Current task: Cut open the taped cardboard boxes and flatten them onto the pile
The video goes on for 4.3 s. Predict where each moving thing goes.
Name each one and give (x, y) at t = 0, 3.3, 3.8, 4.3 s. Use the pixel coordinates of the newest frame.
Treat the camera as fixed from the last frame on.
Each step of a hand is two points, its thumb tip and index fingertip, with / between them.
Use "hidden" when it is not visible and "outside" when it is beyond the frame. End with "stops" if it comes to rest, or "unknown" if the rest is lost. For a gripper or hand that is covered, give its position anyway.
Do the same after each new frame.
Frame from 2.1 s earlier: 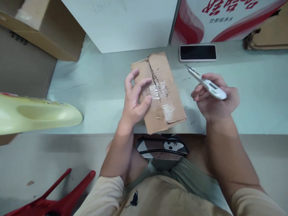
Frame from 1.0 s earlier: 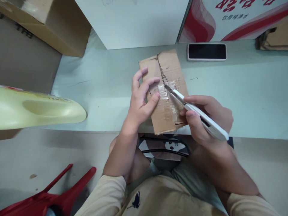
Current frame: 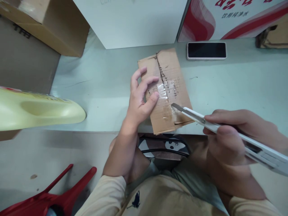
white utility knife: (238, 139) hidden hidden (229, 139)
left hand: (158, 99)/(157, 81) (155, 96)/(154, 78) (152, 113)/(158, 88) (165, 118)/(158, 106)

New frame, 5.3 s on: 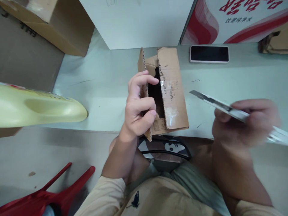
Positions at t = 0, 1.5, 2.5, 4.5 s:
small cardboard box with clear tape: (164, 92) (166, 92) (168, 90) (149, 75)
white utility knife: (238, 115) (201, 93) stops
left hand: (158, 115)/(150, 114) (163, 112)/(158, 110) (167, 114)/(154, 107) (100, 86)/(111, 96)
right hand: (240, 109)/(221, 111) (171, 126)/(165, 116) (186, 120)/(181, 115) (185, 106)/(178, 97)

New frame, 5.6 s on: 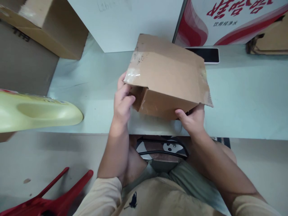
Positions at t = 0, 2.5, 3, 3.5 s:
small cardboard box with clear tape: (166, 78) (167, 116) (143, 62) (149, 71)
right hand: (175, 110)/(182, 95) (255, 93)/(217, 81) (238, 90)/(206, 90) (192, 90)/(189, 87)

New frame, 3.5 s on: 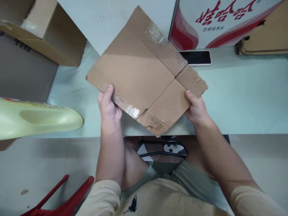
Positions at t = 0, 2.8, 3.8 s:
small cardboard box with clear tape: (146, 75) (260, 36) (260, 36)
left hand: (106, 82)/(110, 79) (114, 72)/(126, 79) (4, 111)/(26, 114)
right hand: (187, 90)/(184, 88) (227, 53)/(225, 62) (31, 88)/(21, 94)

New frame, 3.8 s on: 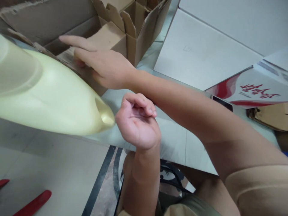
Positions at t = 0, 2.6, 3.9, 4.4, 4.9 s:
cardboard box with torn patch: (104, 48) (226, 133) (202, 119) (221, 112) (209, 118)
right hand: (103, 68)/(83, 67) (248, 160)/(260, 146) (248, 150)/(241, 128) (256, 145)/(267, 122) (241, 134)/(226, 115)

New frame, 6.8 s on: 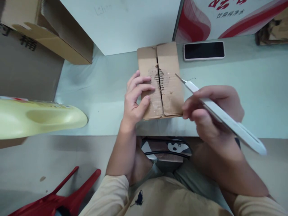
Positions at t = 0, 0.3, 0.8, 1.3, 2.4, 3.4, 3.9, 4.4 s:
white utility knife: (223, 116) (193, 138) (199, 135) (199, 135) (199, 133) (211, 136) (214, 134) (217, 133)
right hand: (193, 111)/(189, 101) (170, 121)/(164, 118) (173, 116)/(171, 110) (173, 116)/(171, 111) (169, 114)/(169, 111) (174, 116)/(173, 113) (174, 116)/(173, 115) (175, 116)/(175, 117)

